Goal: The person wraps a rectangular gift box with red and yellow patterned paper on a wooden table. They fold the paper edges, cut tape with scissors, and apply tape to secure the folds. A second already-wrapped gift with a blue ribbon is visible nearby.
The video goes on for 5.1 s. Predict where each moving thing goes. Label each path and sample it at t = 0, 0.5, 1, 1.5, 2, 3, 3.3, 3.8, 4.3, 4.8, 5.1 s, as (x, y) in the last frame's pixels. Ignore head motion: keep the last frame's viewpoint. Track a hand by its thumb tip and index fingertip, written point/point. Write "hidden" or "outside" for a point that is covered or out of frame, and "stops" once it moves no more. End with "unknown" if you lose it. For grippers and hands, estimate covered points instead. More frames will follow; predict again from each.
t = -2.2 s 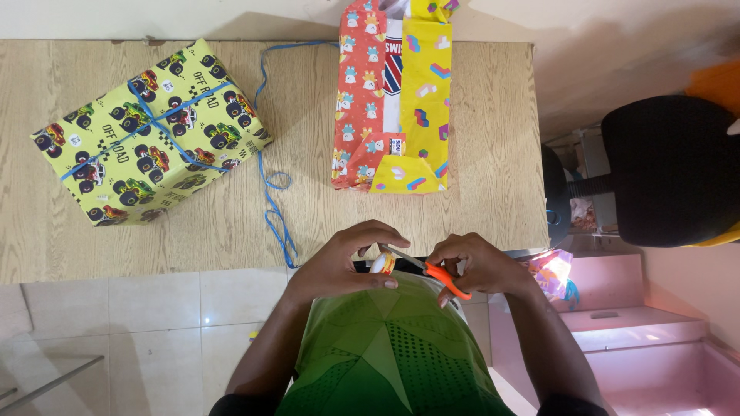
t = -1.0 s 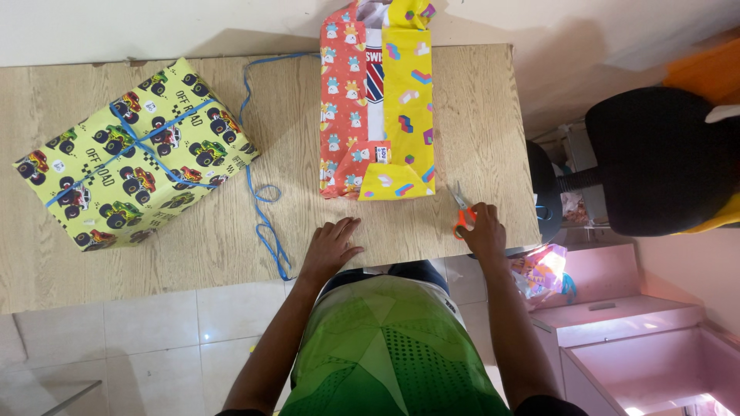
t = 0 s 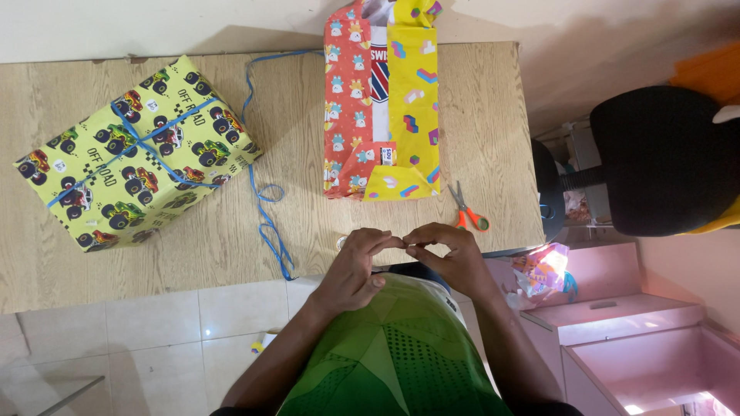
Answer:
left hand: (386, 279)/(387, 233) (415, 214)/(414, 173) (400, 186)/(400, 158) (395, 168)/(394, 146) (398, 162)/(393, 152) (402, 154)/(396, 128) (402, 173)/(412, 156) (427, 203)/(414, 162) (433, 199)/(411, 155) stops
right hand: (411, 253)/(408, 242) (442, 216)/(448, 203) (430, 197)/(462, 164) (430, 191)/(465, 164) (428, 189)/(458, 159) (430, 182)/(479, 157) (429, 180)/(478, 156) (427, 179)/(477, 155) (468, 183)/(486, 163) (442, 170)/(445, 163) (434, 173)/(437, 163)

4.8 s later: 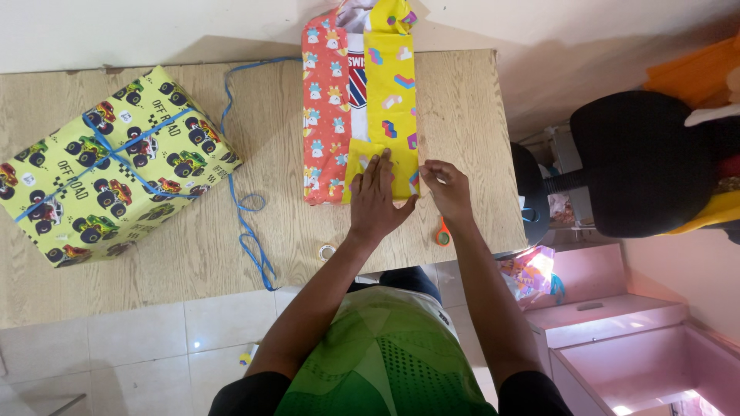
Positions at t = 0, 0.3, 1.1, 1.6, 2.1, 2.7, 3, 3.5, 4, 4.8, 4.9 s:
left hand: (413, 199)/(389, 160) (415, 196)/(390, 160) (416, 196)/(402, 170) (414, 196)/(408, 172) (414, 195)/(406, 173) (414, 197)/(403, 176) (416, 197)/(393, 176) (414, 196)/(392, 175) (417, 196)/(392, 175) (401, 197)/(387, 175) (383, 212)/(365, 193)
right hand: (423, 171)/(426, 164) (416, 174)/(418, 164) (415, 174)/(416, 169) (414, 175)/(415, 171) (413, 174)/(414, 169) (413, 174)/(417, 170) (417, 169)/(432, 161) (408, 170)/(428, 158) (410, 174)/(433, 161) (447, 192)/(450, 185) (452, 204)/(456, 196)

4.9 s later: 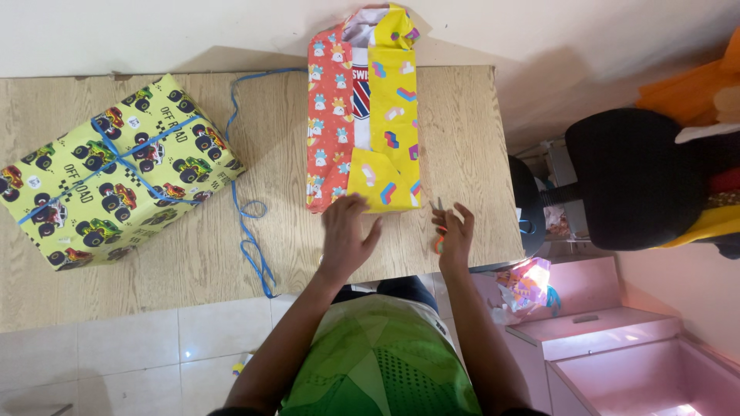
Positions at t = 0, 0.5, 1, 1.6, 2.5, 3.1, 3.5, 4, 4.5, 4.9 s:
small roll of clear tape: (328, 256) (326, 258) (366, 250) (413, 272) (406, 280) (400, 272) (395, 260) (386, 256) (391, 270) (391, 274)
left hand: (384, 220)/(367, 202) (341, 271)/(325, 247) (378, 272)/(360, 236) (419, 298)/(400, 246) (410, 304)/(389, 258) (409, 298)/(371, 252) (406, 285)/(364, 246) (401, 274)/(382, 240) (404, 285)/(402, 268) (408, 291)/(414, 268)
right hand: (451, 214)/(454, 207) (459, 236)/(465, 227) (417, 254)/(423, 227) (435, 311)/(423, 239) (427, 283)/(425, 269) (415, 262)/(415, 256) (421, 260)/(424, 256) (422, 263)/(423, 259) (427, 257)/(416, 248) (430, 251)/(416, 252)

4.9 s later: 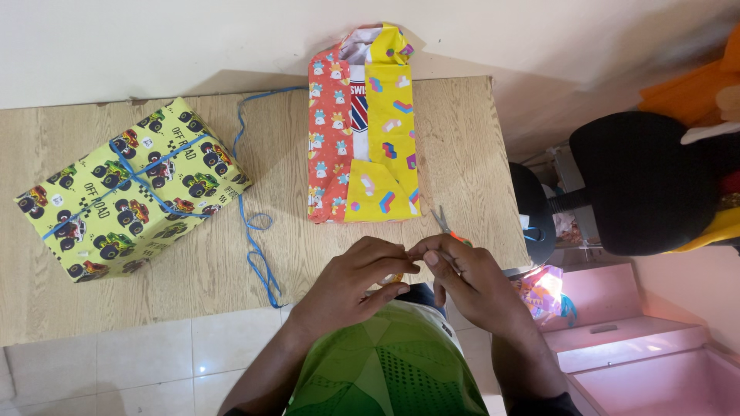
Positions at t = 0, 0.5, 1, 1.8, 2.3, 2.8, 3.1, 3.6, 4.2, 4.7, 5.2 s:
orange-handled scissors: (445, 229) (445, 229) (445, 234) (470, 258) (439, 276) (432, 273) (430, 273) (431, 273) (448, 265) (456, 235) (455, 230)
small roll of clear tape: (390, 277) (390, 279) (383, 270) (379, 269) (380, 273) (378, 274) (378, 274) (378, 276) (355, 271) hidden hidden
left hand: (407, 294)/(412, 271) (409, 300)/(415, 269) (398, 294)/(403, 256) (395, 295)/(400, 250) (398, 298)/(402, 254) (397, 297)/(400, 254) (395, 298)/(400, 256) (395, 300)/(400, 256) (377, 287)/(371, 238) (359, 270)/(358, 237) (361, 266)/(359, 243)
right hand: (428, 255)/(416, 257) (466, 229)/(454, 211) (444, 258)/(456, 225) (461, 289)/(464, 257) (449, 329)/(448, 280) (442, 324)/(433, 273) (444, 324)/(433, 272) (440, 316)/(436, 276) (450, 308)/(446, 267) (453, 251)/(468, 225) (453, 248)/(463, 227)

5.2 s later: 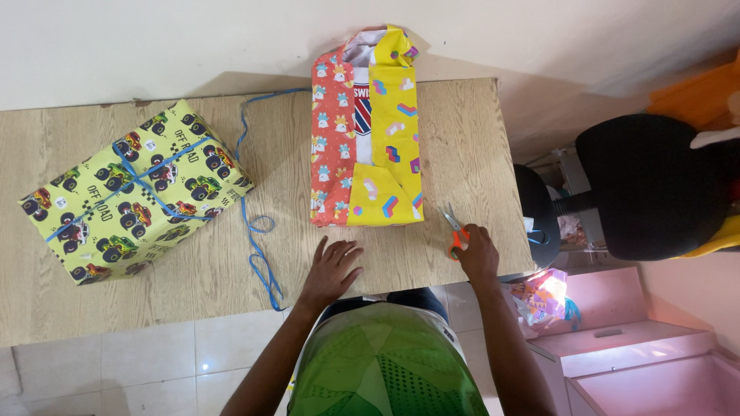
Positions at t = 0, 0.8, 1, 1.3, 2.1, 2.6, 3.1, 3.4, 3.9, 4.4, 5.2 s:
left hand: (363, 269)/(360, 246) (389, 277)/(393, 240) (392, 276)/(392, 242) (392, 275)/(391, 243) (382, 212)/(379, 195) (389, 182)/(386, 171) (390, 181)/(385, 170) (391, 177)/(382, 167) (392, 177)/(382, 170) (390, 177)/(385, 168) (397, 204)/(391, 179)
right hand: (455, 250)/(466, 229) (416, 265)/(414, 235) (409, 258)/(409, 241) (410, 249)/(408, 238) (420, 211)/(441, 174) (431, 202)/(452, 174) (412, 190)/(430, 161) (404, 183)/(423, 157) (404, 183)/(424, 154) (403, 183)/(425, 152) (401, 181)/(425, 144)

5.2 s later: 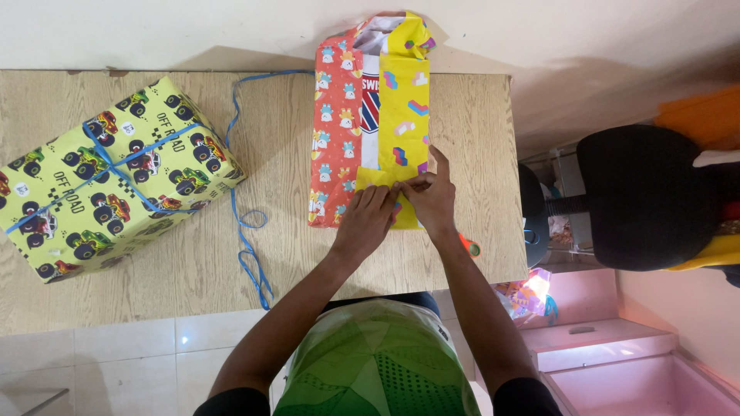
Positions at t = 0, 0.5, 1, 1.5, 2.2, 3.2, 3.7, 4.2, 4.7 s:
small roll of clear tape: hidden hidden hidden hidden hidden (337, 262) (367, 292) (385, 310) (377, 305)
left hand: (397, 210)/(393, 184) (395, 210)/(392, 184) (392, 208)/(389, 179) (393, 210)/(388, 179) (370, 210)/(365, 188) (340, 275)/(323, 252) (361, 305)/(325, 281) (373, 322)/(342, 310) (374, 331)/(347, 304)
right hand: (402, 184)/(431, 147) (401, 185)/(447, 148) (414, 178)/(451, 148) (401, 182)/(449, 149) (454, 191)/(474, 183) (432, 241)/(452, 217) (390, 309)/(392, 240) (408, 329)/(397, 285) (400, 297)/(399, 289)

